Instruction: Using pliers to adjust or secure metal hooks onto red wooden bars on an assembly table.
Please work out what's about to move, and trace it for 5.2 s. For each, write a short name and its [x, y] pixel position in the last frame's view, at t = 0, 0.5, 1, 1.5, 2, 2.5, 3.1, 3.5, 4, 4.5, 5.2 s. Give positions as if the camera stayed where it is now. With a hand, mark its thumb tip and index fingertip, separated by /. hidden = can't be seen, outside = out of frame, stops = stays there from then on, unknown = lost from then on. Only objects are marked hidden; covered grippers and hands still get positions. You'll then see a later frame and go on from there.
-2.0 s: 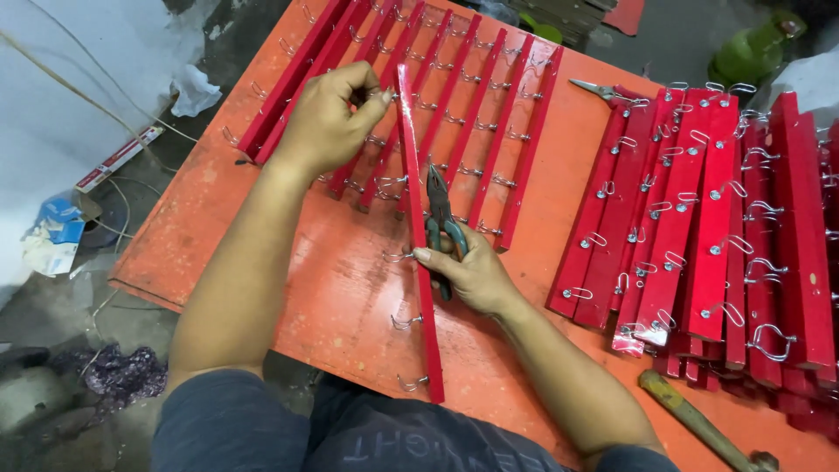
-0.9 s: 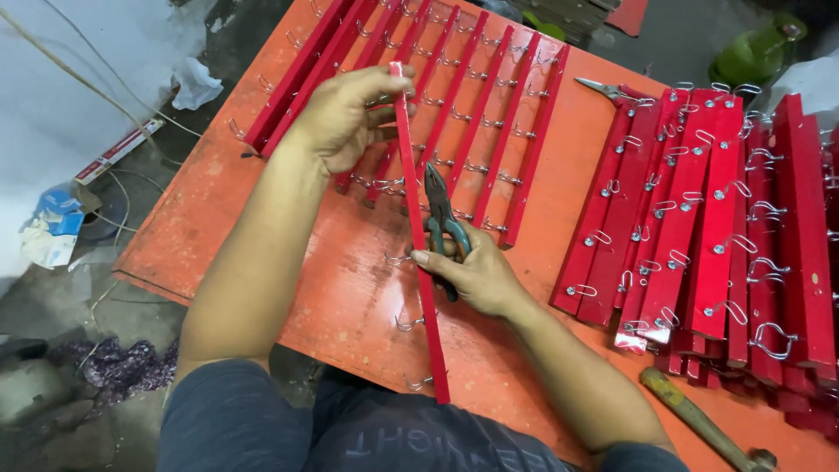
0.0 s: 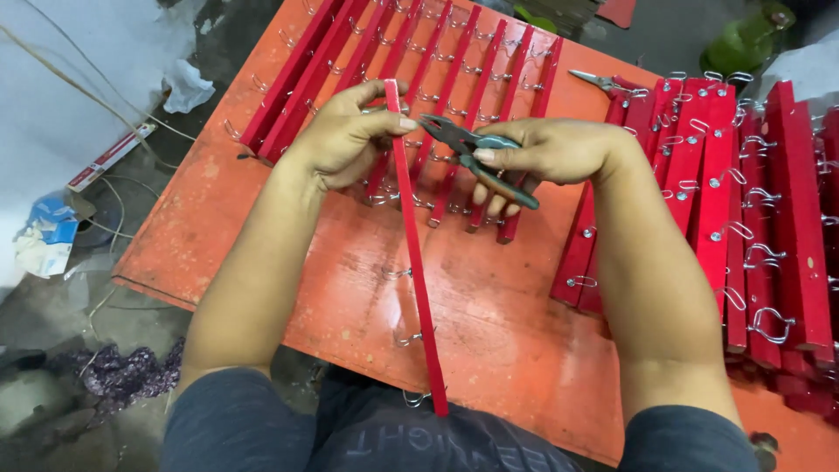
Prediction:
teal-handled pliers: [472, 148] [468, 136] [467, 138] [436, 192] [451, 219] [465, 157] [412, 71] [368, 60] [350, 75] [352, 78] [363, 80]
red wooden bar with hooks: [414, 245] [415, 249] [415, 251] [418, 257] [426, 217] [413, 154] [376, 106] [265, 50] [264, 66] [265, 66] [265, 58]
left hand: [410, 124]/[408, 89] [413, 131]/[411, 96] [413, 136]/[411, 96] [421, 139]/[417, 102] [413, 85]/[411, 58] [299, 57]/[297, 15] [332, 152]/[301, 155] [256, 82]/[235, 81] [254, 89]/[238, 88] [256, 91]/[235, 88] [253, 83]/[244, 90]
right hand: [482, 158]/[466, 171] [474, 140]/[477, 166] [456, 115]/[467, 163] [443, 159]/[428, 206] [431, 264]/[449, 244] [461, 227]/[483, 194] [425, 104]/[407, 54] [349, 75]/[358, 79] [337, 91]/[343, 89] [337, 91]/[344, 92] [348, 94]/[352, 92]

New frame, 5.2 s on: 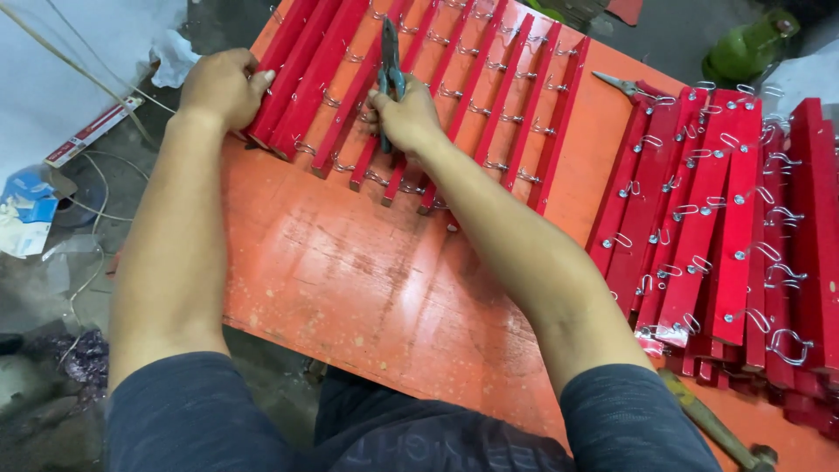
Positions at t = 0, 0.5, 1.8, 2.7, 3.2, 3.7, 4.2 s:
teal-handled pliers: [391, 77] [391, 80] [451, 113] [385, 90] [385, 101] [381, 104] [398, 116]
red wooden bar with hooks: [281, 45] [293, 44] [308, 26] [303, 25] [304, 22] [303, 19] [304, 26]
left hand: [267, 72]/[255, 79] [272, 80]/[259, 79] [311, 68]/[294, 56] [302, 77]/[291, 66] [307, 79]/[296, 66] [309, 80]/[298, 64] [312, 86]/[301, 66]
right hand: [373, 91]/[378, 90] [377, 96]/[383, 94] [435, 123]/[439, 127] [365, 100]/[366, 105] [361, 115]/[363, 119] [359, 115]/[361, 116] [376, 126]/[380, 126]

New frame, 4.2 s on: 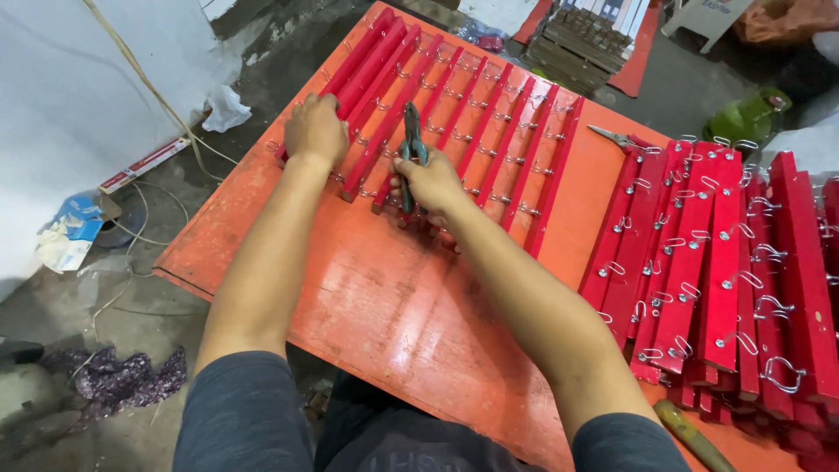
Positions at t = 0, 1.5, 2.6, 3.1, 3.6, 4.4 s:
teal-handled pliers: [413, 151] [786, 373] outside outside outside outside
red wooden bar with hooks: [801, 269] [801, 269] outside outside outside outside
left hand: [343, 125]/[335, 110] [755, 291]/[759, 276] unknown
right hand: [394, 157]/[398, 158] [768, 387]/[782, 392] outside outside outside outside

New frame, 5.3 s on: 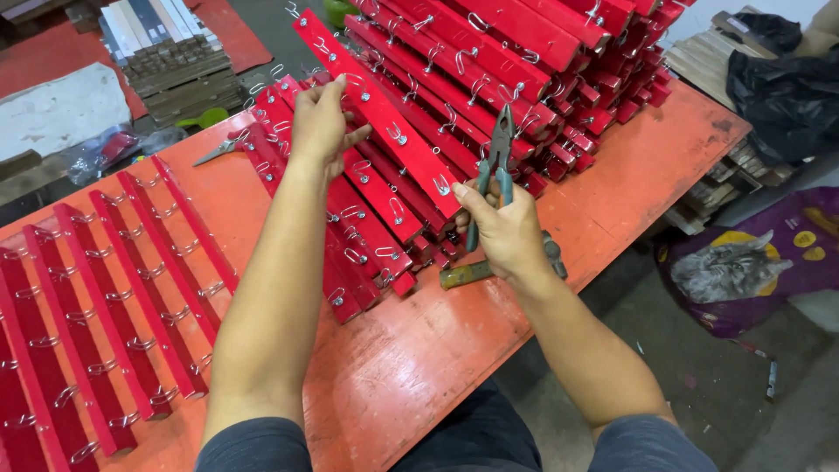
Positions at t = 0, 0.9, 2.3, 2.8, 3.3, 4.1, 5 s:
teal-handled pliers: [497, 168] [313, 317] [188, 326] [170, 349] [174, 368] [184, 320] [184, 307]
red wooden bar with hooks: [380, 115] [173, 285] [196, 394] [177, 421] [181, 442] [191, 454] [201, 452]
left hand: [336, 75]/[335, 89] [158, 257]/[181, 248] [94, 403]/[84, 389] [36, 363]/[21, 347] outside/[48, 328] [16, 344]/[71, 349] [43, 338]/[81, 344]
right hand: [457, 187]/[463, 191] [292, 358]/[304, 349] [174, 366]/[197, 353] [159, 401]/[182, 376] [167, 422]/[191, 394] [185, 322]/[214, 328] [185, 306]/[204, 314]

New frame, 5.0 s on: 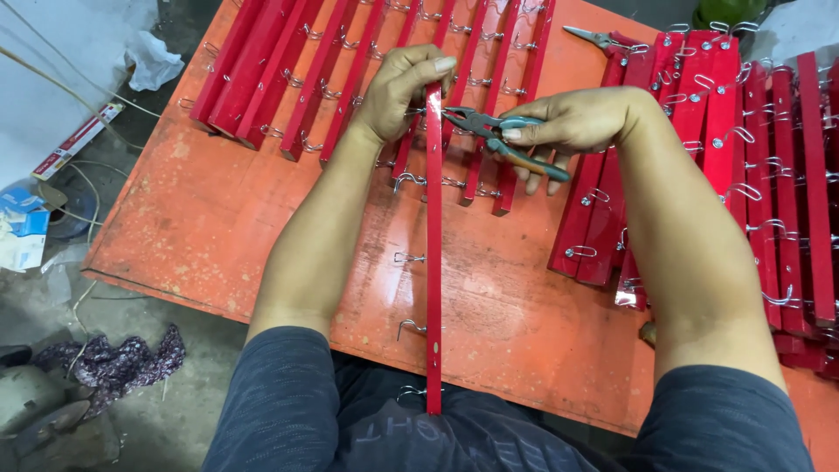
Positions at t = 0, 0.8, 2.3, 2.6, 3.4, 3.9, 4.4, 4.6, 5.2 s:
teal-handled pliers: [499, 134] [458, 170] [477, 149] [481, 143] [473, 145] [472, 148] [490, 165] [499, 176] [505, 189]
red wooden bar with hooks: [434, 246] [429, 246] [447, 229] [447, 225] [440, 229] stops
left hand: [448, 60]/[445, 88] [435, 58]/[433, 89] [393, 80]/[414, 35] [412, 164]/[426, 144] [398, 59]/[454, 79] [411, 67]/[449, 87] [429, 88]/[453, 88] [421, 83]/[449, 97] [429, 89]/[455, 104]
right hand: [510, 136]/[496, 152] [472, 140]/[461, 204] [451, 173]/[459, 162] [451, 167]/[459, 156] [445, 169]/[452, 151] [444, 172]/[451, 156] [481, 173]/[475, 176] [501, 177]/[489, 187] [513, 191]/[489, 193]

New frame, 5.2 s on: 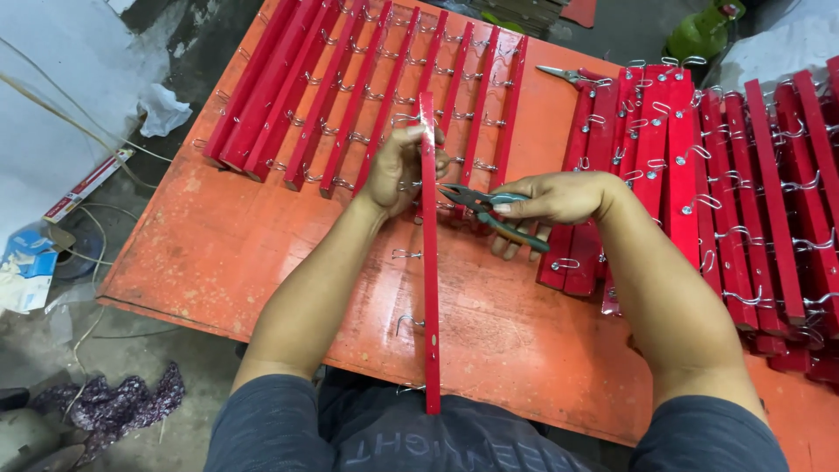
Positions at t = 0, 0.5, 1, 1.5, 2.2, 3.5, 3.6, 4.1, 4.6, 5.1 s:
teal-handled pliers: [490, 210] [496, 207] [494, 202] [453, 235] [456, 214] [467, 208] [464, 209] [458, 212] [459, 212] [478, 232]
red wooden bar with hooks: [430, 252] [434, 256] [431, 254] [427, 249] [431, 227] [441, 225] [439, 225] [433, 227] [431, 224] [427, 243]
left hand: [418, 125]/[442, 138] [444, 149]/[458, 142] [441, 148]/[448, 141] [433, 134]/[436, 135] [397, 86]/[435, 89] [410, 242]/[418, 224] [412, 241]/[419, 225] [390, 164]/[431, 174] [401, 166]/[449, 180] [436, 202]/[448, 195]
right hand: [497, 211]/[477, 215] [503, 206]/[487, 217] [495, 197]/[496, 217] [448, 216]/[438, 261] [435, 238]/[441, 227] [444, 234]/[451, 226] [442, 236]/[449, 228] [433, 242]/[440, 230] [433, 240]/[443, 234] [475, 242]/[467, 250]

